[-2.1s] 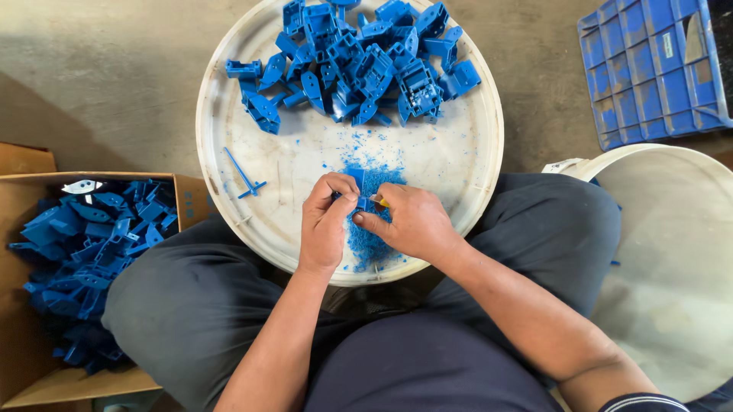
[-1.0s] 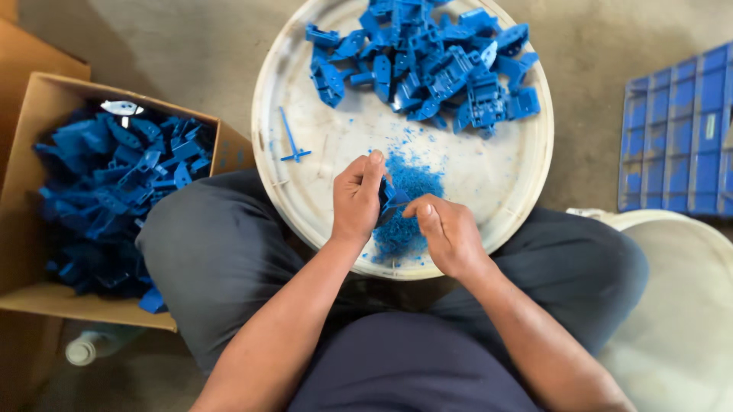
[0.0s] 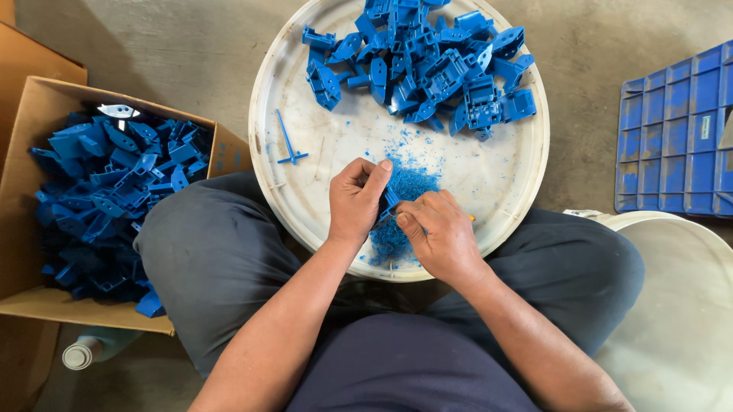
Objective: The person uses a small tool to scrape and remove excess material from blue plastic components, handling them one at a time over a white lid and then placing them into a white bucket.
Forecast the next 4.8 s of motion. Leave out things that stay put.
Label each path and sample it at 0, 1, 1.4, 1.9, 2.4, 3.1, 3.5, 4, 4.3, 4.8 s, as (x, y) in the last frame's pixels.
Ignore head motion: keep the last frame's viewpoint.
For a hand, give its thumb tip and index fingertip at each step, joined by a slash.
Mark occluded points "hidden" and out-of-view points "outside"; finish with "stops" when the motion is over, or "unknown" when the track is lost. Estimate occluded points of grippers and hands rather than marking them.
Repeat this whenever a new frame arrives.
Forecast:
blue plastic housing: (386, 206) (387, 207) (389, 206) (379, 193) (393, 203) stops
yellow-handled trimming knife: (431, 213) (421, 213) (436, 213) (433, 182) (423, 201) (414, 208) (413, 213) stops
left hand: (387, 165)/(382, 186) (389, 166)/(384, 188) (389, 164)/(380, 190) (397, 169)/(396, 177) (397, 166)/(392, 189) (401, 170)/(390, 193) (400, 169)/(390, 191) stops
right hand: (396, 217)/(398, 210) (397, 218)/(399, 213) (396, 216)/(402, 201) (435, 188)/(432, 174) (390, 235)/(416, 197) (380, 242)/(413, 207) (381, 237)/(414, 214) (383, 232)/(414, 216) (381, 234)/(417, 225) (382, 235)/(415, 222)

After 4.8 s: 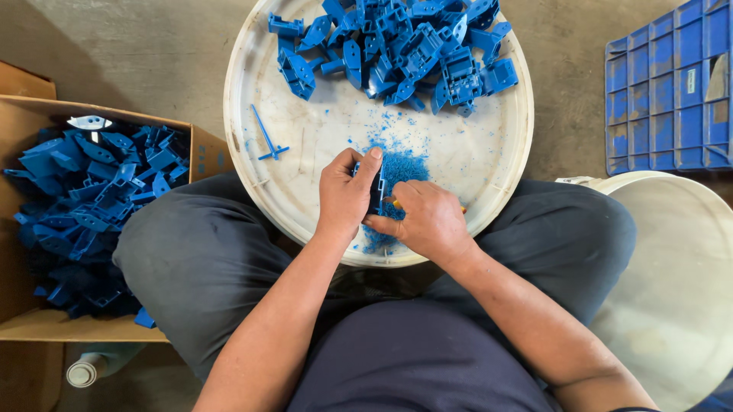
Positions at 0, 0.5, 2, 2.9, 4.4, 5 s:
yellow-handled trimming knife: (399, 203) (398, 203) (404, 200) (406, 183) (398, 197) (395, 210)
left hand: (378, 151)/(370, 177) (376, 150)/(366, 179) (351, 145)/(360, 167) (379, 155)/(374, 175) (366, 146)/(363, 172) (373, 150)/(367, 171)
right hand: (369, 223)/(402, 207) (366, 224)/(399, 206) (377, 198)/(405, 210) (395, 178)/(406, 182) (367, 216)/(393, 196) (367, 222)/(400, 219)

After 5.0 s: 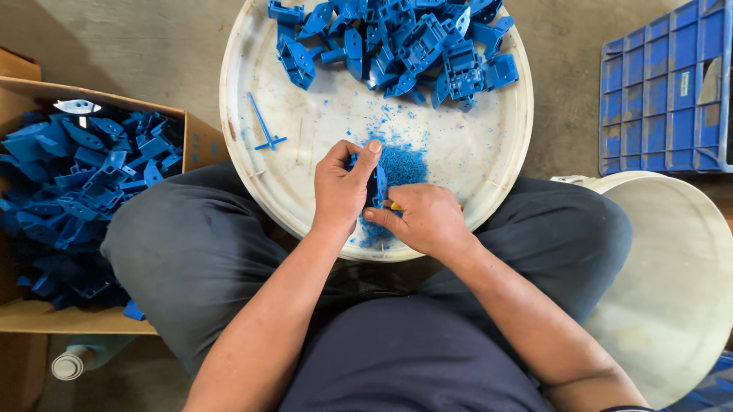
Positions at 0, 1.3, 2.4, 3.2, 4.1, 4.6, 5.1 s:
blue plastic housing: (377, 187) (379, 184) (383, 180) (382, 183) (396, 183) (391, 193) (385, 187)
yellow-handled trimming knife: (396, 206) (407, 197) (414, 199) (415, 203) (414, 204) (463, 202) (562, 245)
left hand: (377, 144)/(370, 166) (360, 141)/(373, 159) (360, 145)/(379, 153) (344, 146)/(383, 154) (390, 159)/(397, 162) (375, 154)/(396, 167) (355, 145)/(386, 156)
right hand: (368, 217)/(401, 216) (378, 214)/(408, 202) (385, 216)/(401, 208) (386, 221)/(399, 212) (404, 211)/(402, 197) (448, 205)/(451, 198) (652, 359)/(654, 355)

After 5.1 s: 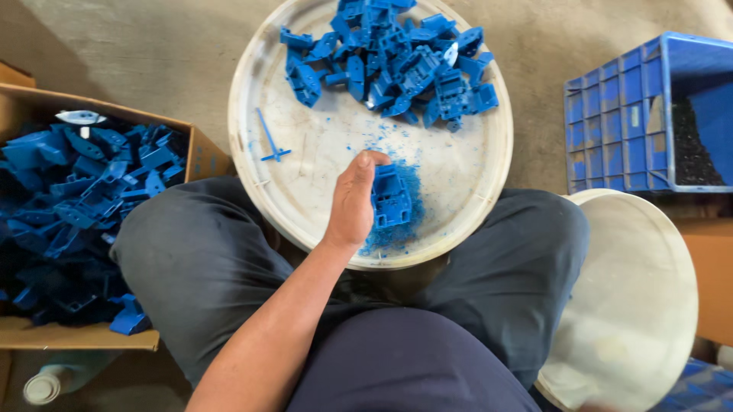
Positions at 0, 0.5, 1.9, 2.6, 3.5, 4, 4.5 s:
blue plastic housing: (391, 197) (385, 194) (384, 208) (385, 211) (383, 211) (381, 196) (382, 199)
yellow-handled trimming knife: (547, 250) (633, 286) (412, 197) (407, 200) (403, 218) (408, 208) (410, 196)
left hand: (364, 158)/(390, 170) (370, 162)/(374, 147) (381, 177)/(370, 193) (381, 180)/(368, 195) (377, 178)/(360, 195) (372, 169)/(362, 186) (370, 170)/(381, 182)
right hand: (629, 360)/(630, 355) (598, 282)/(603, 277) (385, 240)/(401, 192) (380, 240)/(403, 204) (375, 233)/(406, 224) (386, 214)/(403, 216) (384, 212)/(406, 198)

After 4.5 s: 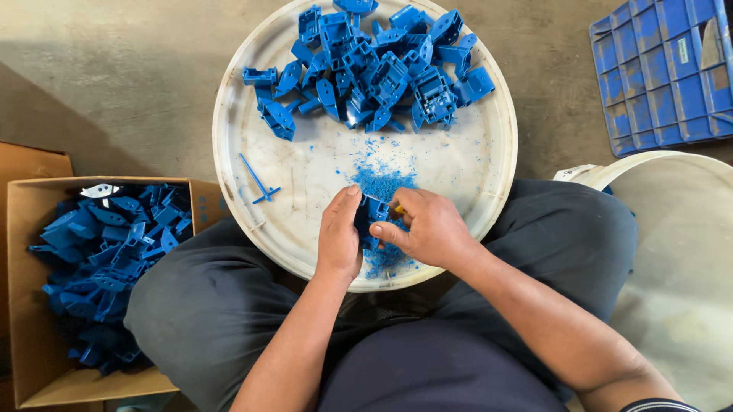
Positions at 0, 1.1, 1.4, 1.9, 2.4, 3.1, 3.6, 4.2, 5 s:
yellow-handled trimming knife: (399, 209) (395, 219) (400, 208) (400, 226) (393, 212) (401, 214) (400, 212) (398, 219) (393, 214)
left hand: (351, 191)/(367, 199) (352, 191)/(358, 214) (350, 190)/(356, 214) (361, 193)/(361, 216) (353, 190)/(358, 216) (355, 188)/(358, 215) (373, 207)/(363, 205) (371, 203)/(362, 201) (368, 192)/(367, 212)
right hand: (372, 232)/(396, 211) (375, 230)/(403, 233) (372, 238)/(394, 208) (374, 238)/(410, 234) (368, 237)/(393, 211) (373, 234)/(398, 217) (371, 228)/(398, 217) (374, 226)/(406, 229) (368, 265)/(396, 218)

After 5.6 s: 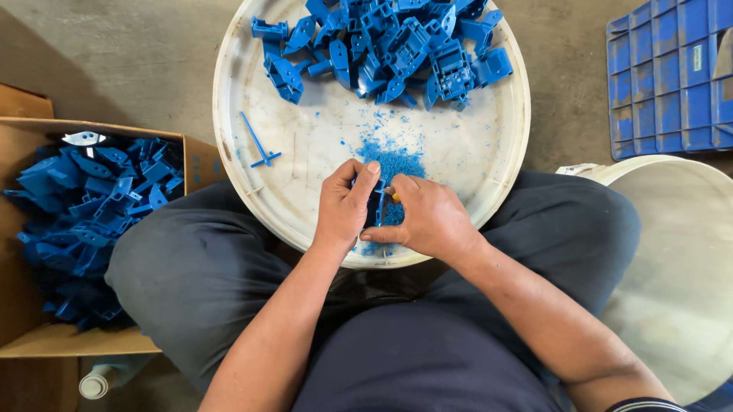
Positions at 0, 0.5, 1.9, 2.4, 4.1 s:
blue plastic housing: (376, 206) (377, 204) (381, 201) (379, 198) (356, 177)
yellow-handled trimming knife: (395, 195) (398, 195) (402, 201) (406, 206) (392, 193)
left hand: (375, 167)/(371, 189) (377, 165)/(371, 189) (379, 164)/(374, 187) (375, 162)/(370, 186) (330, 156)/(343, 158)
right hand: (365, 241)/(402, 202) (368, 235)/(398, 197) (373, 232)/(406, 207) (368, 230)/(403, 213) (374, 208)/(386, 199)

